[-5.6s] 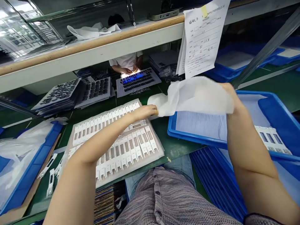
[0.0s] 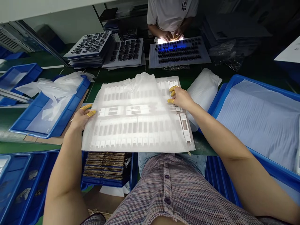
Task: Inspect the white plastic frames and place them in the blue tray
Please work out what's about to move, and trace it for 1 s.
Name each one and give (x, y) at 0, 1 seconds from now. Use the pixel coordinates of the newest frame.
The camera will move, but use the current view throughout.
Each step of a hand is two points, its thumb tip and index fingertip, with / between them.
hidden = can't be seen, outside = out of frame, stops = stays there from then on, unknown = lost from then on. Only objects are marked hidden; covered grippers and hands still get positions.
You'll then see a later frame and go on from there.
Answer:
white translucent foam sheet: (137, 114) (149, 115)
right hand: (169, 102)/(170, 94) (183, 99)/(185, 91)

